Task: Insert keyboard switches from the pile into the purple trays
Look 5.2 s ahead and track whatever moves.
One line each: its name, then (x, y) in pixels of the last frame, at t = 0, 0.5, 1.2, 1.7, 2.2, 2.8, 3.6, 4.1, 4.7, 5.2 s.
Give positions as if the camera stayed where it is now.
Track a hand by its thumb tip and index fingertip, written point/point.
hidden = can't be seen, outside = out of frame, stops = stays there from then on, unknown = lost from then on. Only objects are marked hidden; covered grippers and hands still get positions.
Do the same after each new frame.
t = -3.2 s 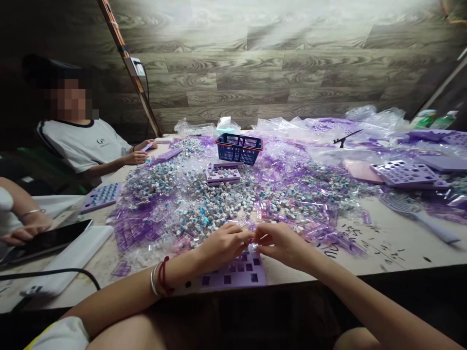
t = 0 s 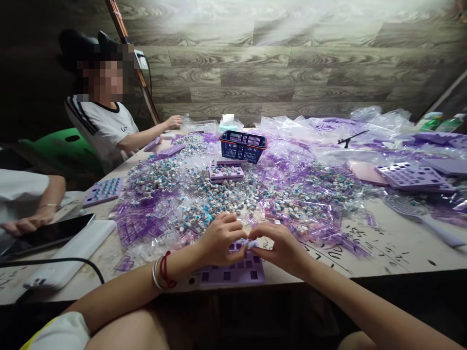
purple switch tray: (233, 264) (233, 265) (233, 266) (232, 264) (232, 266) (246, 259) (258, 252) (258, 252) (252, 255) (251, 255)
left hand: (246, 247)/(247, 241) (244, 245)/(244, 240) (245, 246)/(243, 245) (247, 246)/(249, 250) (247, 246)/(245, 252) (225, 206)/(226, 209) (237, 223)/(241, 219) (258, 239)/(261, 236) (259, 243)/(262, 241) (255, 240)/(261, 240)
right hand: (253, 246)/(250, 243) (254, 246)/(250, 245) (252, 245)/(247, 250) (254, 244)/(245, 250) (251, 244)/(245, 249) (265, 244)/(258, 249) (261, 208)/(255, 206) (269, 207)/(266, 207) (275, 237)/(269, 239) (274, 238)/(268, 239)

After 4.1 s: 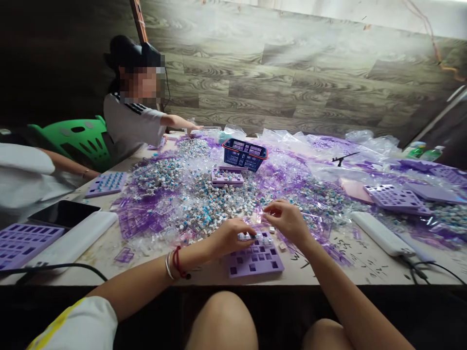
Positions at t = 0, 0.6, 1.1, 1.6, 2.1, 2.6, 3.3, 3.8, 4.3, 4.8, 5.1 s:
purple switch tray: (253, 255) (248, 257) (247, 257) (244, 257) stops
left hand: (254, 242)/(257, 239) (255, 246)/(257, 244) (251, 243)/(257, 243) (253, 242)/(253, 244) (251, 243)/(249, 245) (250, 241)/(248, 244) (250, 242)/(249, 241) (254, 233)/(247, 227) (251, 236)/(248, 232) stops
right hand: (267, 213)/(264, 213) (270, 242)/(264, 243) (269, 242)/(263, 243) (268, 242)/(260, 243) (266, 241)/(256, 242) (266, 240)/(255, 239) (263, 230)/(255, 231) (259, 238)/(253, 241) (256, 240)/(251, 238) stops

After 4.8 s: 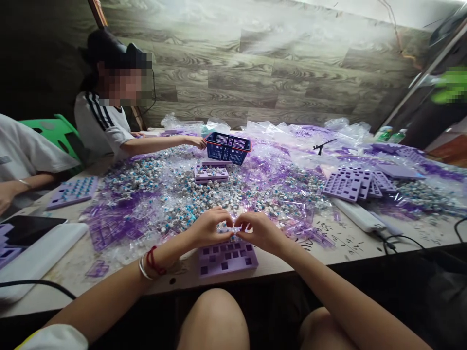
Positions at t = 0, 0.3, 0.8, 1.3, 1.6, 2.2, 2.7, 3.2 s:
left hand: (232, 231)/(230, 230) (232, 234)/(231, 230) (232, 237)/(232, 233) (230, 240)/(231, 235) (231, 241)/(231, 237) (236, 242)/(229, 246) (233, 242)/(227, 250) (218, 199)/(220, 201)
right hand: (238, 233)/(235, 230) (240, 234)/(234, 233) (241, 236)/(234, 237) (241, 238)/(235, 238) (237, 237)/(233, 244) (238, 237)/(236, 248) (238, 236)/(236, 245) (241, 220)/(235, 222)

